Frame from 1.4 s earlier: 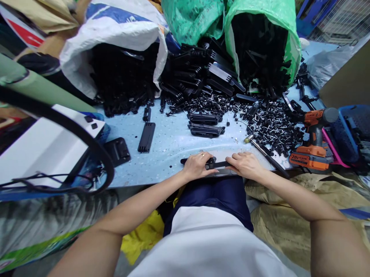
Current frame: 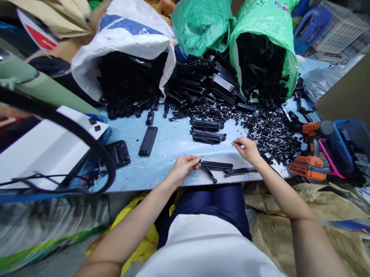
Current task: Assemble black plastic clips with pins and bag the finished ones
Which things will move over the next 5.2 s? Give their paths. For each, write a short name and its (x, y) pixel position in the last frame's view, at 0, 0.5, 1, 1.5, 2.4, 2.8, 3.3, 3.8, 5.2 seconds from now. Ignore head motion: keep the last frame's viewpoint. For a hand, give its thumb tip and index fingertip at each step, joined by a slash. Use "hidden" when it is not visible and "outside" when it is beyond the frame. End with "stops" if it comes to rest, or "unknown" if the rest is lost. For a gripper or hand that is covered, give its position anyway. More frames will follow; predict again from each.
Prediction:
black plastic clip with hinged arm: (216, 165) (216, 165) (220, 168) (222, 175) (210, 143) (206, 147) stops
long black plastic arm: (240, 171) (240, 171) (243, 172) (234, 179) hidden hidden hidden hidden hidden
flat black slotted plate: hidden hidden hidden hidden (223, 84) (226, 81) (241, 115) (230, 172) (230, 175)
short black plastic arm: (150, 118) (150, 118) (150, 118) (150, 118) (150, 118) (170, 129) (200, 146) (201, 174) (200, 177)
small metal pin: (233, 144) (233, 166) hidden hidden hidden hidden hidden hidden hidden
left hand: (203, 161)/(201, 162) (205, 162)/(204, 159) (229, 179)/(229, 165) (222, 174)/(214, 173) (210, 152)/(217, 148) (154, 116)/(150, 113) (197, 148)/(200, 144) (198, 178)/(202, 170) (198, 181)/(202, 174)
right hand: (232, 144)/(232, 146) (234, 166)/(231, 166) (231, 172)/(228, 168) (234, 184)/(243, 177) (229, 102)/(230, 95) (230, 92)/(232, 83) (245, 125)/(244, 120) (233, 178)/(235, 169) (231, 180)/(236, 170)

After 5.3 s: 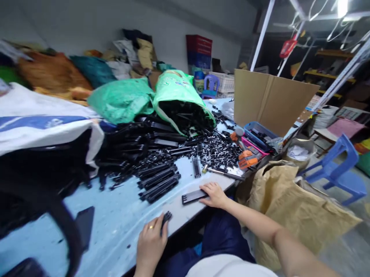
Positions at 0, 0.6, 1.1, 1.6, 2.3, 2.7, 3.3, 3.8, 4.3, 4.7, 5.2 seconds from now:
flat black slotted plate: (195, 196) (184, 193) (175, 184) (166, 185) (161, 201) (164, 202) (168, 204) (178, 208) (182, 204) (183, 206) (185, 207)
short black plastic arm: (166, 219) (173, 194) (170, 191) (165, 188) hidden hidden hidden hidden hidden hidden hidden
long black plastic arm: hidden hidden hidden hidden hidden hidden (186, 135) (201, 187) (203, 182) (206, 184) (208, 186)
left hand: (165, 220)/(168, 212) (173, 196)/(173, 187) (169, 195)/(170, 185) (163, 191)/(165, 181) (163, 213)/(154, 200) (168, 214)/(159, 201) (171, 213)/(163, 200) (172, 210)/(179, 200) (180, 205)/(182, 198) (179, 207)/(182, 200) (180, 207)/(180, 201)
right hand: (199, 203)/(198, 188) (177, 188)/(171, 183) (179, 191)/(169, 181) (169, 194)/(162, 181) (188, 138)/(188, 136) (184, 142)/(183, 145) (194, 135)/(190, 133) (197, 199)/(192, 189) (204, 187)/(205, 182) (204, 186)/(207, 181) (202, 189)/(206, 184)

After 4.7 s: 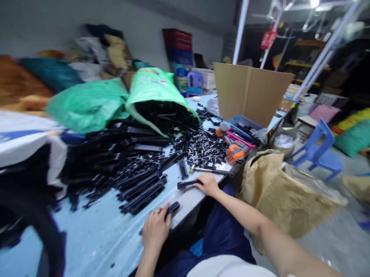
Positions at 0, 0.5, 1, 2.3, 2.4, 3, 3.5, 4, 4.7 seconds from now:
flat black slotted plate: (170, 210) (172, 210) (168, 206) (170, 199) (170, 199) (170, 199) (170, 199) (170, 199) (167, 200)
long black plastic arm: (190, 183) (193, 185) (186, 182) (180, 189) (183, 188) (183, 188) stops
small metal pin: hidden hidden hidden hidden hidden (149, 201) (154, 209) (153, 208) hidden
left hand: (166, 211)/(169, 203) (166, 211)/(166, 205) (167, 209)/(168, 204) (175, 180)/(174, 176) (170, 169)/(170, 170) (147, 200)/(146, 198) (152, 211)/(153, 209) (153, 211)/(156, 203) (149, 214)/(149, 213)
right hand: (192, 185)/(194, 180) (190, 189)/(194, 182) (192, 189)/(195, 185) (191, 194)/(194, 189) (194, 193)/(196, 189) (183, 152)/(183, 155) (181, 181)/(182, 182) (184, 185)/(182, 187) (188, 192)/(182, 189)

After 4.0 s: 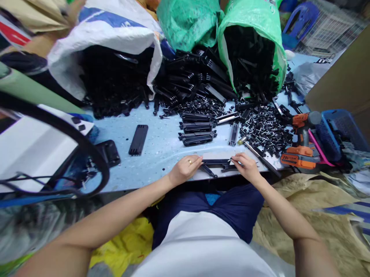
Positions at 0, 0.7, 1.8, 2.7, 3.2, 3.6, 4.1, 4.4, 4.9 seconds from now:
flat black slotted plate: (215, 162) (214, 162) (220, 162) (208, 158) (197, 151) stops
flat black slotted plate: (227, 119) (227, 119) (227, 119) (227, 119) (229, 111) (225, 136) (215, 165) (214, 163) (222, 156)
left hand: (200, 162)/(205, 158) (198, 163)/(197, 161) (219, 170)/(219, 158) (215, 167)/(211, 153) (165, 106)/(157, 106) (158, 103)/(158, 106) (195, 167)/(196, 169) (196, 164)/(201, 159) (196, 171)/(200, 164)
right hand: (233, 160)/(230, 160) (232, 168)/(227, 161) (229, 171)/(238, 165) (209, 129)/(208, 123) (224, 116)/(224, 109) (217, 136)/(216, 132) (216, 171)/(213, 163) (212, 169)/(210, 158) (218, 161)/(218, 149)

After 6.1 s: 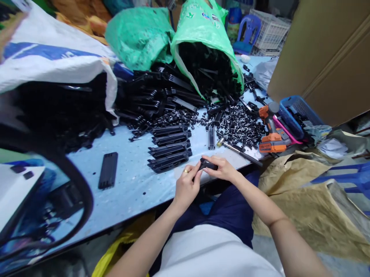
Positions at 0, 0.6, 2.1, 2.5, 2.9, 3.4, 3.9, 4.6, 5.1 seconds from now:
flat black slotted plate: (209, 165) (203, 171) (205, 174) (206, 176) (205, 171) (200, 172) (195, 172) (195, 168) (195, 168)
short black plastic arm: (199, 167) (195, 170) (190, 184) hidden hidden hidden hidden (189, 181) (189, 181)
long black plastic arm: hidden hidden hidden hidden (230, 121) (208, 181) (199, 175) (205, 169) (209, 169)
left hand: (200, 171)/(203, 161) (193, 171)/(193, 163) (196, 182)/(191, 168) (199, 177)/(201, 167) (197, 173)/(205, 168) (195, 173)/(201, 164) (205, 180)/(199, 168) (198, 136)/(200, 134) (195, 139)/(197, 138)
right hand: (204, 170)/(199, 156) (195, 174)/(194, 162) unknown

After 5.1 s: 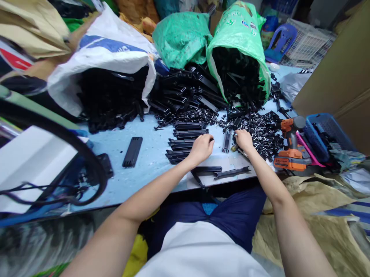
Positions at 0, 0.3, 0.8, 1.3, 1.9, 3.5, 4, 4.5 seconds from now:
flat black slotted plate: (207, 170) (207, 170) (207, 170) (207, 170) (210, 170) (206, 187) (188, 170) (195, 167)
long black plastic arm: (232, 172) (232, 172) (232, 172) (232, 172) (222, 179) hidden hidden hidden
left hand: (212, 141)/(214, 140) (188, 164)/(187, 166) (195, 166)/(193, 163) (194, 168)/(192, 167) (207, 174)/(207, 168) (194, 203)/(200, 174) (203, 152)/(194, 141) (201, 129)/(193, 123)
right hand: (236, 135)/(234, 136) (232, 132)/(230, 132) (224, 163)/(222, 162) (221, 167)/(218, 170) (219, 171)/(217, 169) (203, 160)/(207, 150) unknown

